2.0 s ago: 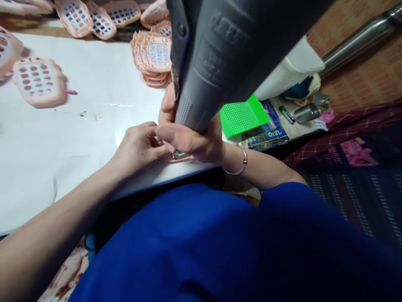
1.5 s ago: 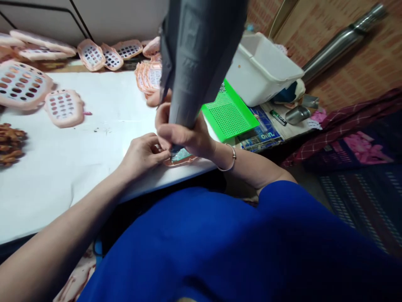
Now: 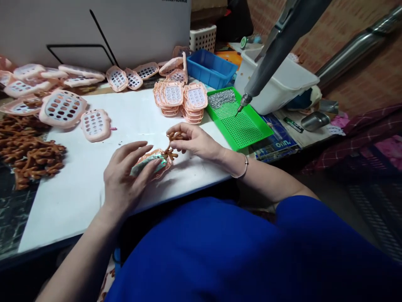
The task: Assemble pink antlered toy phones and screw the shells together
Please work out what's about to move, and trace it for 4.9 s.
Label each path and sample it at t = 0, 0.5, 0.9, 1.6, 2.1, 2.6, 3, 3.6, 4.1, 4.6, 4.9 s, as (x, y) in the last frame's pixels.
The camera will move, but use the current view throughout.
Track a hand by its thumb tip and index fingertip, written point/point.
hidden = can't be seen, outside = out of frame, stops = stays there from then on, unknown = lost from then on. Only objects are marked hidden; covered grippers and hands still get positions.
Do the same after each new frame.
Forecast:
pink toy phone: (153, 164) (157, 164) (157, 164) (157, 165) (157, 165) (159, 165) (159, 166) (160, 166) (160, 168) (159, 136) (179, 121)
brown plastic antler: (174, 138) (176, 147) (174, 147) (171, 148) (166, 151) (170, 150) (170, 152) (173, 154) (176, 155) (147, 109) (163, 98)
left hand: (159, 158)/(156, 150) (158, 170)/(157, 159) (157, 170)/(159, 159) (158, 171)/(159, 159) (159, 173)/(160, 157) (160, 173)/(160, 159) (160, 175)/(162, 158) (159, 173)/(162, 159) (165, 179)/(162, 162) (162, 138)/(160, 126) (174, 118)/(185, 119)
right hand: (168, 147)/(166, 138) (171, 154)/(168, 151) (168, 155)/(166, 153) (167, 155)/(164, 151) (163, 154)/(164, 150) (169, 148)/(165, 150) (169, 153)/(165, 147) (171, 153)/(170, 153) (168, 154)/(168, 149) (162, 160)/(160, 132) (173, 128)/(176, 107)

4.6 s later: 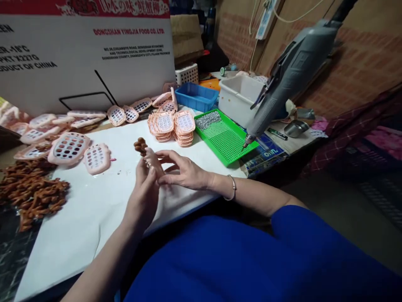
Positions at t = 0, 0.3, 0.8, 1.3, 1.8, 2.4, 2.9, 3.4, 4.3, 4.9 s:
grey electric screwdriver: (289, 77) (289, 77) (289, 77) (289, 77) (289, 77) (289, 77) (289, 77) (289, 77) (251, 76) (251, 79)
pink toy phone: (153, 164) (169, 147) (180, 117) (174, 117) (168, 158) (164, 166) (175, 178) (167, 166) (206, 175) (204, 174)
brown plastic antler: (141, 143) (154, 131) (152, 137) (151, 143) (149, 149) (154, 149) (173, 162) (147, 145) (209, 149) (207, 149)
left hand: (154, 166)/(153, 154) (163, 147)/(175, 144) (166, 154)/(178, 154) (155, 145)/(164, 146) (166, 164)/(163, 146) (163, 171)/(164, 163) (170, 184)/(167, 175) (156, 165)/(151, 157) (214, 159)/(200, 159) (210, 158)/(200, 158)
right hand: (156, 185)/(154, 160) (164, 155)/(166, 136) (175, 122)/(182, 110) (171, 125)/(176, 109) (167, 169)/(164, 147) (165, 180)/(159, 152) (175, 175)/(177, 171) (177, 181)/(176, 171) (230, 92)/(234, 89) (230, 90)/(235, 91)

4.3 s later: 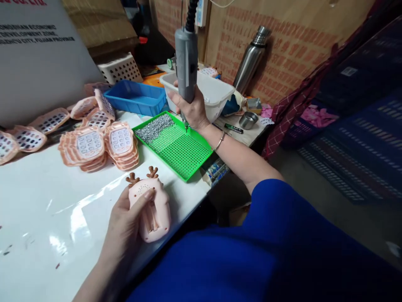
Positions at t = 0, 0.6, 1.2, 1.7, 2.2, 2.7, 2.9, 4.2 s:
grey electric screwdriver: (187, 69) (187, 73) (137, 93) (127, 102) (144, 63) (143, 82) (143, 82) hidden
right hand: (166, 90)/(172, 86) (165, 88)/(174, 89) (71, 149)/(90, 130) (91, 176)/(117, 164) (113, 106)/(117, 94) (120, 114)/(126, 102) (116, 113)/(129, 109) unknown

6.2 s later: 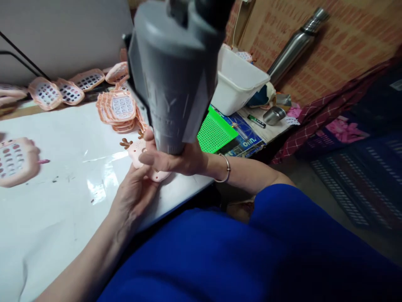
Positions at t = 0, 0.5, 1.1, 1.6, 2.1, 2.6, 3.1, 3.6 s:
grey electric screwdriver: (199, 38) (200, 30) (198, 53) (183, 63) (174, 131) (202, 10) stops
pink toy phone: (148, 161) (154, 161) (154, 160) (152, 163) (141, 156) (118, 175) (122, 194) (100, 203)
brown plastic antler: (141, 134) (146, 134) (146, 133) (140, 136) (134, 140) (125, 145) hidden hidden
left hand: (155, 163)/(148, 140) (152, 162)/(152, 144) (153, 161)/(152, 145) (154, 157)/(148, 144) (158, 158)/(149, 141) (131, 185)/(121, 174) (120, 198)/(124, 185) (93, 185)/(110, 178)

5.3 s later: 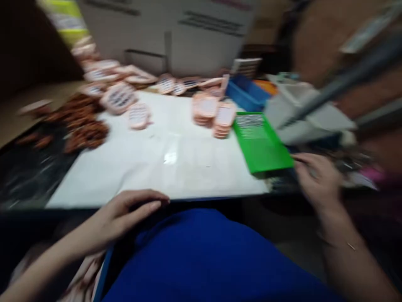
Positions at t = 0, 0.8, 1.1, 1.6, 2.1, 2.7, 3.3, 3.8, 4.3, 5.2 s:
green perforated screw tray: (261, 143) (271, 171) (253, 173) (252, 179) (312, 187) (340, 180) (330, 169) (328, 180) (265, 149) (259, 132)
left hand: (165, 202)/(171, 202) (267, 151)/(267, 131) (263, 148)/(256, 126) (281, 146)/(270, 130) (305, 158)/(295, 150) (298, 149)/(280, 143) (303, 146)/(283, 140) (308, 155)/(284, 142) (294, 149)/(287, 142) unknown
right hand: (286, 159)/(281, 156) (274, 207)/(269, 208) (284, 145)/(276, 147) (284, 148)/(282, 155) (367, 197)/(364, 208) outside outside outside/(388, 171) (298, 188)/(291, 181) (228, 201)/(221, 201)

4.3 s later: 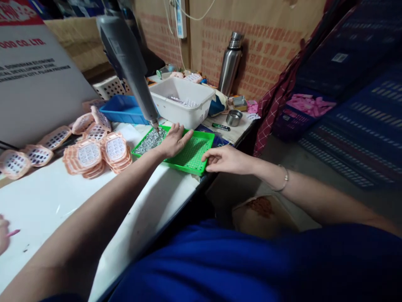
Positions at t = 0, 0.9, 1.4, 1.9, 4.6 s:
green perforated screw tray: (176, 149) (158, 141) stops
right hand: (206, 168)/(201, 164) (190, 209)/(186, 213) (202, 219)/(202, 225) (167, 114)/(162, 113) (163, 198)/(159, 201)

